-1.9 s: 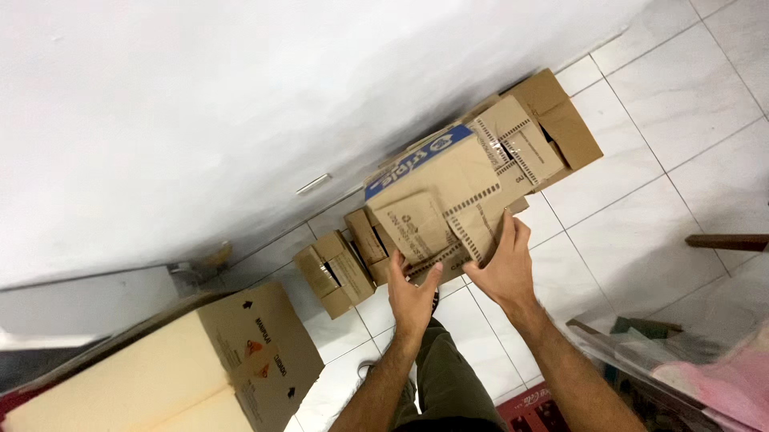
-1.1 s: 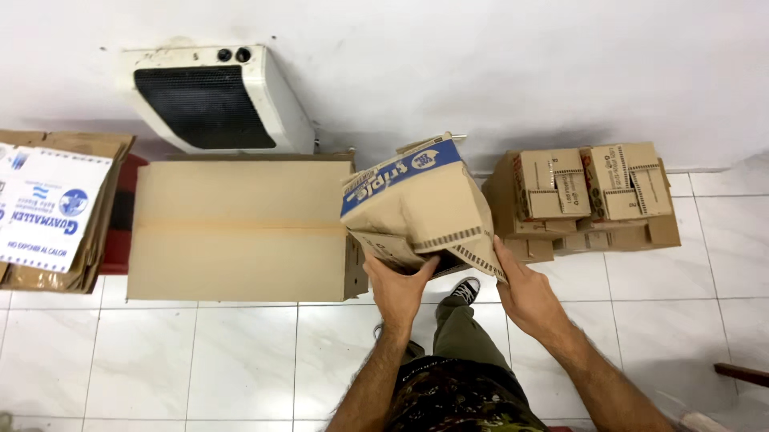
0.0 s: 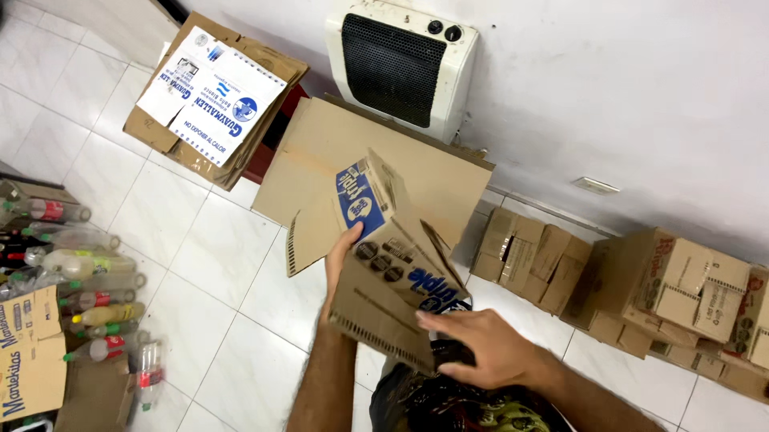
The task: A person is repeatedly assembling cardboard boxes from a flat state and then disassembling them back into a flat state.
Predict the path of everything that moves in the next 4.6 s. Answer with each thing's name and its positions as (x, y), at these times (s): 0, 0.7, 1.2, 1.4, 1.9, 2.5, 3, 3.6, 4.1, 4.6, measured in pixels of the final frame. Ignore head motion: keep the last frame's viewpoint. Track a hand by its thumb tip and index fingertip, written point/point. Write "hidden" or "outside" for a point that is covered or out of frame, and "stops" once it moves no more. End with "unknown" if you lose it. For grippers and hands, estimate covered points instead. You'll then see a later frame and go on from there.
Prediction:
cardboard box with blue Triple label: (384, 262) (309, 239) (323, 219) (326, 224) (288, 202) (215, 111) (223, 107) (220, 101) stops
left hand: (362, 219)/(382, 212) (242, 274)/(263, 242) (209, 232)/(238, 206) (222, 247)/(266, 237) (232, 231)/(235, 223) (164, 125)/(164, 130) (224, 161)/(213, 155) (359, 229)/(364, 215) (496, 311)/(494, 300) (507, 269)/(500, 265)
right hand: (442, 368)/(420, 315) (369, 206)/(367, 218) (374, 176)/(367, 174) (365, 175)/(366, 169) (314, 205)/(331, 175) (261, 110)/(287, 110) (247, 149)/(259, 142) (365, 222)/(375, 207) (504, 320)/(510, 309) (527, 288)/(530, 282)

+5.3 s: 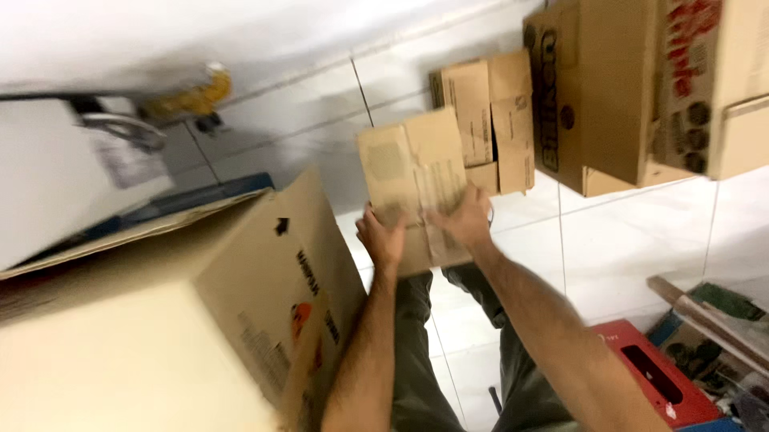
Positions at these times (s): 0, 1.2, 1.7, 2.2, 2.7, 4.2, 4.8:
cardboard box with green print: (417, 190) outside outside outside outside outside outside
left hand: (404, 213)/(368, 205) outside unknown
right hand: (426, 213)/(468, 180) outside outside outside outside outside outside

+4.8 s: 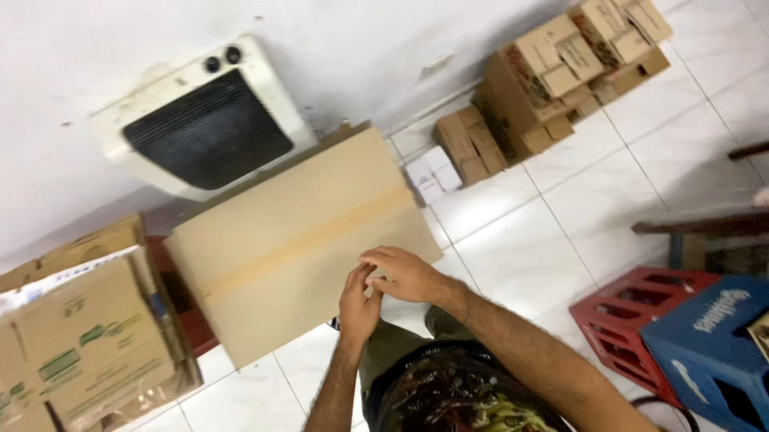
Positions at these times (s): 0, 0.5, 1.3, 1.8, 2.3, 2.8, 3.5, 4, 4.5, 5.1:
cardboard box with red Triple label: (619, 26) (619, 26) (619, 26) (607, 26) (624, 10) outside (557, 121) (506, 198) (416, 266) (337, 323)
left hand: (381, 277)/(374, 265) (521, 209)/(514, 204) (616, 80)/(599, 89) (608, 44)/(577, 56) (646, 4)/(610, 17) outside (556, 164)/(515, 170) (543, 180)/(525, 158) (399, 291)/(398, 269) (331, 397)/(333, 370)
right hand: (368, 279)/(356, 260) (532, 200)/(523, 187) (641, 65)/(631, 65) (656, 20)/(655, 12) (649, 20)/outside outside (645, 82)/(624, 88) (609, 182)/(594, 179) (485, 188)/(457, 169) (314, 252)/(338, 248)

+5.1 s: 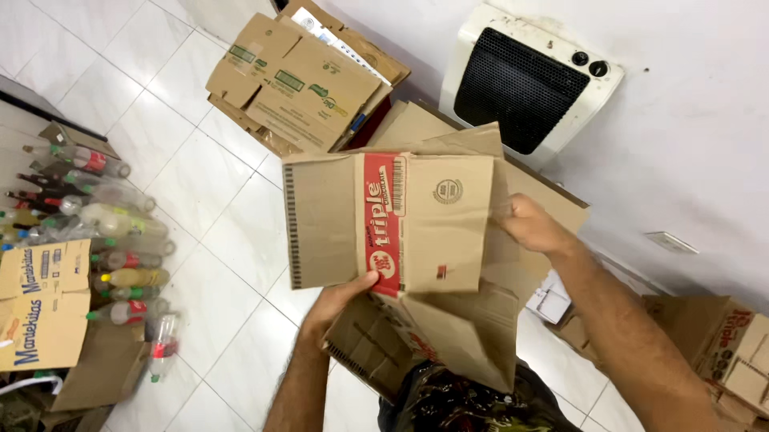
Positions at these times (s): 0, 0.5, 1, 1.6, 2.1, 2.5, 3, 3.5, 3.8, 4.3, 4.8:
cardboard box with red Triple label: (406, 258) (396, 238) (334, 200) (298, 92) (302, 84) (310, 81) stops
cardboard box with red Triple label: (739, 354) (739, 354) (739, 354) (739, 354) (739, 354) (739, 354) (739, 354) (739, 354) (739, 354) (739, 354) (758, 360)
left hand: (384, 276)/(385, 270) (305, 261)/(316, 231) (297, 204)/(291, 196) (258, 101)/(251, 106) (285, 128)/(263, 114) (393, 185)/(397, 171) (560, 340)/(565, 329) (653, 391)/(648, 381) (713, 399)/(703, 389) (764, 380)/(733, 362) outside/(732, 348)
right hand: (475, 210)/(491, 228) (463, 218)/(459, 218) (430, 236)/(440, 222) (361, 103)/(387, 99) (343, 126)/(355, 109) (403, 173)/(410, 153) (576, 339)/(585, 322) (690, 405)/(694, 393) (758, 425)/(756, 415) outside outside

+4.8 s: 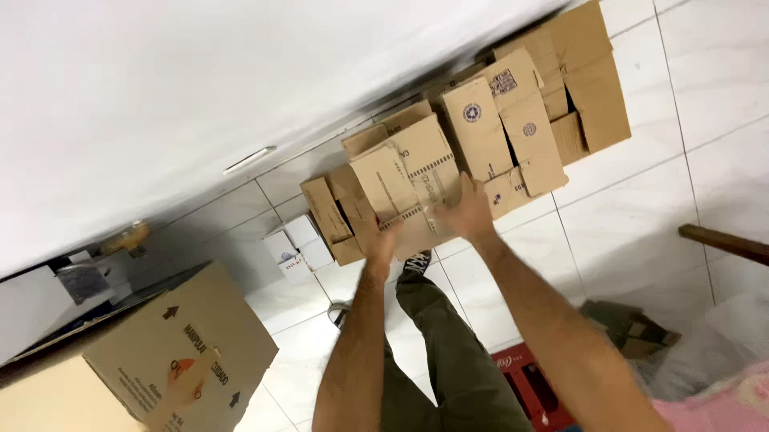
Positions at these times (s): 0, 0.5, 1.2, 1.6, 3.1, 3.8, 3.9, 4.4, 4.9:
cardboard box with red Triple label: (408, 182) (377, 238) outside outside outside outside outside outside outside
left hand: (408, 217)/(380, 206) (360, 311)/(312, 278) outside outside outside outside outside outside outside
right hand: (434, 211)/(462, 175) (419, 285)/(452, 215) outside outside outside outside outside outside outside

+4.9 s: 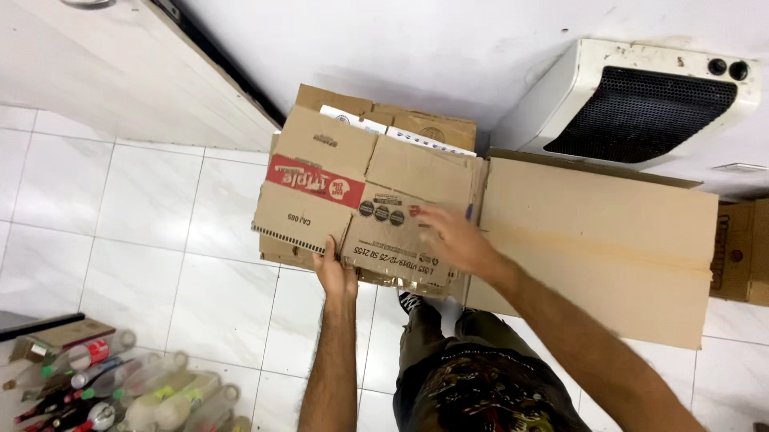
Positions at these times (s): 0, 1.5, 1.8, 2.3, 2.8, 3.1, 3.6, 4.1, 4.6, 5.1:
cardboard box with red Triple label: (367, 198) hidden hidden hidden hidden hidden hidden (386, 204) stops
plain brown box with black code print: outside outside outside outside outside outside outside outside (768, 295) (732, 299)
left hand: (329, 236)/(323, 231) outside outside outside outside outside outside outside outside/(714, 322) (736, 303)/(686, 285)
right hand: (421, 232)/(412, 214) outside outside outside outside outside outside outside outside outside

